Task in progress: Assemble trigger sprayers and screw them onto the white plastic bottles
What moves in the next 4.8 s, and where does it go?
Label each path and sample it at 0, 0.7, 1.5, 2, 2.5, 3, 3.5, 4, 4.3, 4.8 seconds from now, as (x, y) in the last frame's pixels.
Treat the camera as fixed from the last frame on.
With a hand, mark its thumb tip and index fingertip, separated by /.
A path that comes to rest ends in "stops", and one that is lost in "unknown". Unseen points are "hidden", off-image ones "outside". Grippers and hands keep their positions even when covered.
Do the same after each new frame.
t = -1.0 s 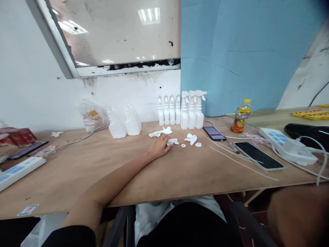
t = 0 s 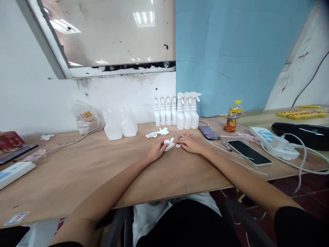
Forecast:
small white ring gasket: (178, 145) (179, 136) hidden hidden hidden hidden hidden hidden hidden hidden
thin translucent dip tube: (236, 163) (236, 163) (236, 163) (236, 163) (230, 159) (188, 128) (176, 128) (172, 123) (169, 125) hidden
left hand: (168, 143)/(168, 142) (171, 149)/(170, 144) (172, 152)/(170, 146) (170, 151)/(170, 144) (170, 150)/(170, 141) (173, 150)/(172, 144) (174, 149)/(172, 148) (174, 149)/(173, 148) (174, 149)/(172, 148) (170, 144)/(169, 144)
right hand: (180, 144)/(177, 144) (179, 137)/(178, 138) (173, 151)/(171, 147) (176, 146)/(172, 140) (211, 150)/(209, 150) (182, 120)/(178, 118) (170, 137)/(172, 137) (169, 137)/(171, 139) (170, 139)/(174, 141) (169, 144)/(170, 139)

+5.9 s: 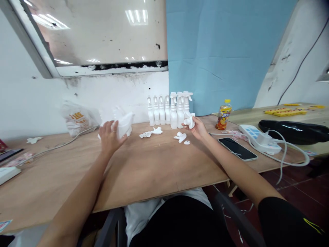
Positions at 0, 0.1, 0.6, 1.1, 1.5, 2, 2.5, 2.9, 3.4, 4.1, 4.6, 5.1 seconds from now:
white trigger sprayer head: (190, 121) (190, 121) (190, 122) (173, 137) (173, 136) (172, 137) (172, 137) (172, 136) (171, 137) (163, 145) (164, 144) (179, 118)
white plastic bottle: (121, 126) (124, 129) (130, 133) (147, 144) (149, 145) (149, 146) (149, 146) (148, 146) (148, 146) (134, 150) (134, 148) (156, 133)
left hand: (125, 134)/(118, 121) (130, 137)/(125, 123) (133, 141)/(132, 126) (149, 152)/(153, 136) (150, 155)/(154, 139) (150, 155)/(155, 140) (150, 155)/(155, 139) (150, 155)/(154, 139) (150, 155)/(154, 140) (158, 152)/(158, 142) (158, 152)/(158, 137) (147, 141)/(145, 136)
right hand: (191, 116)/(192, 118) (192, 116)/(193, 118) (192, 117)/(193, 119) (173, 132)/(175, 131) (170, 143)/(173, 133) (168, 143)/(172, 134) (168, 142)/(171, 134) (168, 143)/(170, 140) (167, 140)/(171, 142) (158, 155)/(161, 151) (159, 153)/(161, 147) (182, 125)/(182, 118)

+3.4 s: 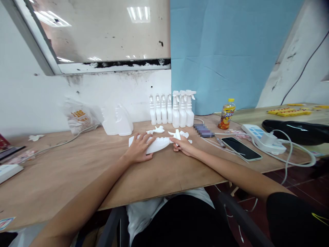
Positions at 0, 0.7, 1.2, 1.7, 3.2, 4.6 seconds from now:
white trigger sprayer head: (176, 135) (167, 144) (168, 142) (183, 116) (170, 100) (170, 100)
white trigger sprayer head: (159, 130) (159, 130) (159, 130) hidden (160, 129) (166, 143)
white plastic bottle: (151, 144) (136, 148) (137, 146) (159, 132) (171, 118) (171, 118)
small white ring gasket: (190, 141) (190, 141) (190, 141) (190, 141) (190, 141) (171, 140)
left hand: (152, 153)/(157, 138) (160, 151)/(160, 140) (161, 150)/(161, 135) (149, 140)/(148, 135) (173, 127)/(169, 126) (166, 147)/(168, 136)
right hand: (170, 138)/(173, 140) (161, 154)/(164, 150) (162, 151)/(164, 146) (185, 124)/(185, 116) (188, 144)/(192, 142) (172, 141)/(166, 140)

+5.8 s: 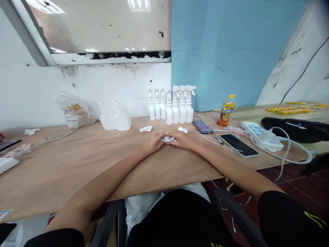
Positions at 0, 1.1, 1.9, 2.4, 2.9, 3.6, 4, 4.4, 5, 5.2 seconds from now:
white trigger sprayer head: (168, 139) (169, 140) (174, 144) (174, 142) (174, 143) (173, 143) (173, 143) (168, 131) (195, 113) (196, 113)
white plastic bottle: (122, 118) (122, 118) (122, 118) (122, 118) (122, 118) (122, 118) (122, 118) (122, 118) (126, 115) (135, 122)
thin translucent dip tube: (221, 145) (208, 138) (201, 116) (180, 131) (172, 117) (172, 118) (170, 121) (162, 112) hidden hidden
left hand: (165, 142)/(167, 137) (165, 144)/(166, 138) (170, 148)/(170, 145) (169, 147)/(171, 137) (170, 147)/(172, 139) (170, 147)/(172, 138) (171, 147)/(171, 140) (161, 132)/(157, 123) (132, 123)/(123, 112) (139, 130)/(134, 116)
right hand: (168, 142)/(167, 139) (199, 136)/(199, 133) (193, 112)/(193, 108) (174, 126)/(175, 132) (171, 128)/(173, 133) (169, 134)/(172, 136) (168, 137)/(173, 139) (171, 133)/(175, 130) (196, 110)/(197, 112) (198, 109)/(198, 111)

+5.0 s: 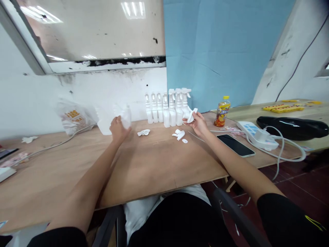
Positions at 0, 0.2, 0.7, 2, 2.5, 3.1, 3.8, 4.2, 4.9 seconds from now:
white trigger sprayer head: (191, 115) (192, 115) (188, 117) (174, 130) (174, 129) (174, 132) (164, 142) (166, 136) (153, 99)
white plastic bottle: (124, 119) (132, 126) (135, 129) (151, 140) (151, 140) (151, 141) (135, 146) (137, 143) (155, 123)
left hand: (130, 127)/(120, 117) (136, 133)/(132, 120) (137, 136)/(136, 122) (152, 149)/(158, 134) (151, 149)/(157, 133) (151, 150)/(157, 134) (158, 148)/(158, 139) (160, 145)/(159, 129) (155, 132)/(150, 122)
right hand: (192, 112)/(193, 114) (194, 111)/(194, 113) (190, 114)/(192, 115) (171, 135)/(175, 127) (171, 135)/(173, 129) (170, 133)/(173, 135) (160, 149)/(165, 147) (163, 142)/(165, 138) (184, 139)/(185, 140)

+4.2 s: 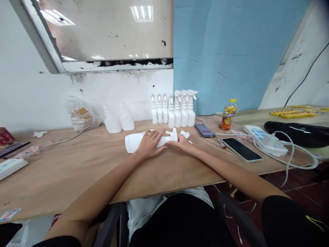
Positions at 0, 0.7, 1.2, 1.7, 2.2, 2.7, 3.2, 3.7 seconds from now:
white trigger sprayer head: (174, 136) (160, 100) (166, 98) stops
white trigger sprayer head: (185, 134) (185, 134) (185, 134) (184, 136) (173, 143) stops
white plastic bottle: (144, 141) (161, 123) (166, 116) stops
small white ring gasket: (190, 142) (190, 142) (188, 142) (188, 142) (181, 132) hidden hidden hidden
left hand: (165, 146)/(164, 129) (159, 132)/(155, 122) (170, 126)/(164, 116) (184, 134)/(179, 132) (171, 147)/(172, 135) (170, 149)/(171, 138) (171, 148)/(174, 143) (170, 149)/(173, 142)
right hand: (168, 142)/(171, 139) (189, 141)/(190, 141) (188, 145)/(190, 143) (188, 143)/(191, 142) (182, 133)/(178, 134) (175, 145)/(172, 141) (175, 141)/(173, 139) (197, 136)/(196, 136)

